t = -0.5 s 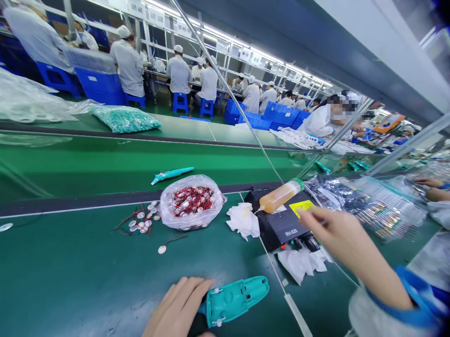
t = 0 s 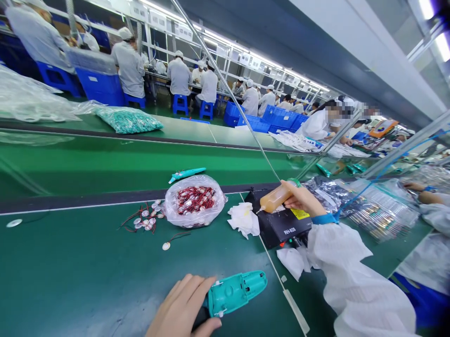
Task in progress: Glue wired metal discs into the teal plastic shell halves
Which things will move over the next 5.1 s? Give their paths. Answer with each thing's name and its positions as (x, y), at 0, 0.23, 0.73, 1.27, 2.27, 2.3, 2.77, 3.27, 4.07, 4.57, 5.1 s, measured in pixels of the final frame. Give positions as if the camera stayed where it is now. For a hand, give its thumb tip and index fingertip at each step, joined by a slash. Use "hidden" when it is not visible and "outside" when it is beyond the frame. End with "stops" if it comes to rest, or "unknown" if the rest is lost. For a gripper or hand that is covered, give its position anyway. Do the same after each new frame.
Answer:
teal plastic shell half: (236, 292) (236, 293) (236, 291) (235, 292) (236, 291) (236, 291) (230, 281) (230, 281) (228, 283) (228, 283) (226, 286)
amber glue syringe with green cap: (281, 195) (291, 193) (312, 157) (299, 187) (323, 197) (324, 197) (327, 210) (331, 228) (270, 234) (265, 236) (253, 247)
left hand: (213, 317)/(216, 283) (210, 316)/(217, 283) (210, 316)/(217, 284) (209, 318)/(216, 284) (213, 315)/(219, 283) (213, 315)/(219, 283) (210, 304)/(215, 273) (212, 305)/(216, 277) (213, 307)/(218, 277) stops
right hand: (282, 185)/(281, 188) (293, 182)/(290, 191) (322, 148)/(314, 152) (299, 182)/(300, 185) (322, 196)/(326, 195) (323, 196)/(328, 193) unknown

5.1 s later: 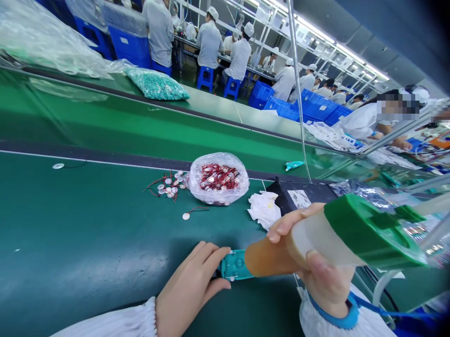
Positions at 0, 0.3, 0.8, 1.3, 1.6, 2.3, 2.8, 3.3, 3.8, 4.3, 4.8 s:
amber glue syringe with green cap: (313, 242) (314, 258) (315, 269) (320, 273) (314, 272) (320, 282) (321, 271) (316, 268) (314, 271) (312, 256) (314, 256)
right hand: (310, 251)/(305, 218) (319, 277)/(314, 229) (333, 292)/(326, 240) (334, 289)/(322, 246) (331, 287)/(332, 245) (324, 285)/(328, 246) (334, 287)/(330, 248) (337, 281)/(335, 246) (350, 297)/(334, 245) (338, 258)/(324, 225) (339, 258)/(324, 223)

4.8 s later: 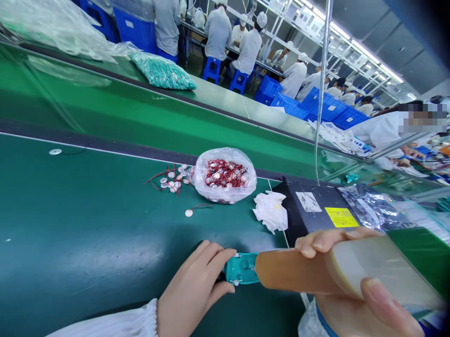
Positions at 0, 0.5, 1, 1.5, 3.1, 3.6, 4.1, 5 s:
amber glue syringe with green cap: (341, 271) (342, 272) (343, 274) (343, 280) (352, 283) (425, 232) (334, 197) (317, 192)
wired metal disc: (188, 213) (188, 213) (188, 213) (188, 213) (188, 213) (188, 213) (188, 213) (175, 203)
left hand: (225, 285)/(240, 259) (225, 284)/(239, 260) (226, 284)/(239, 260) (227, 283)/(240, 258) (227, 282)/(240, 255) (228, 279)/(239, 255) (223, 279)/(235, 254) (194, 209)/(184, 205)
right hand: (377, 279)/(354, 234) (376, 283)/(358, 237) (377, 284)/(364, 240) (379, 298)/(368, 252) (384, 308)/(371, 251) outside (343, 180)/(342, 186) (328, 178)/(331, 200)

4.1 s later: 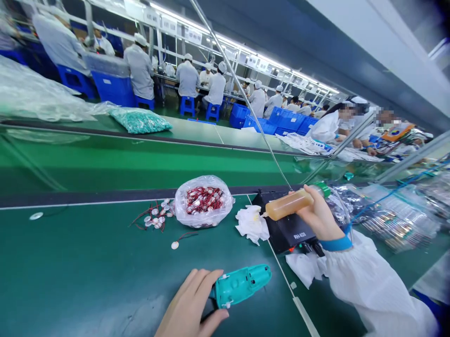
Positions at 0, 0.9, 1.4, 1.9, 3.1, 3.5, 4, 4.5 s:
teal plastic shell half: (241, 286) (242, 284) (242, 284) (248, 280) (238, 288) stops
amber glue syringe with green cap: (297, 201) (286, 199) stops
wired metal disc: (174, 245) (164, 239) (194, 267) (238, 307) (239, 284) stops
left hand: (218, 309)/(224, 277) (179, 241)/(171, 240) (215, 288)/(214, 282) (231, 319)/(231, 297) (218, 307)/(228, 281) stops
right hand: (302, 185)/(302, 190) (292, 185)/(301, 204) (274, 282)/(265, 264) (252, 302)/(246, 306) (254, 281)/(247, 286) (254, 280)/(247, 287) (255, 287)/(243, 288) (253, 289)/(240, 291)

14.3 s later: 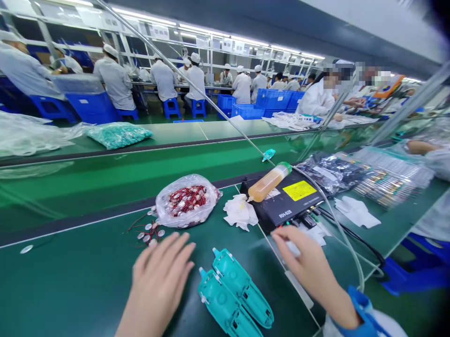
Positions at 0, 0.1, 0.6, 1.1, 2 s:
amber glue syringe with green cap: (269, 182) (269, 182) hidden hidden (255, 224)
teal plastic shell half: (243, 286) (243, 286) (240, 271) (234, 274) (229, 275)
teal plastic shell half: (226, 307) (226, 307) (239, 317) stops
left hand: (187, 263)/(194, 245) (210, 278)/(224, 255) (217, 275)/(226, 253) (212, 284)/(216, 257) (215, 292)/(221, 270)
right hand: (276, 238)/(272, 239) (280, 208)/(280, 213) unknown

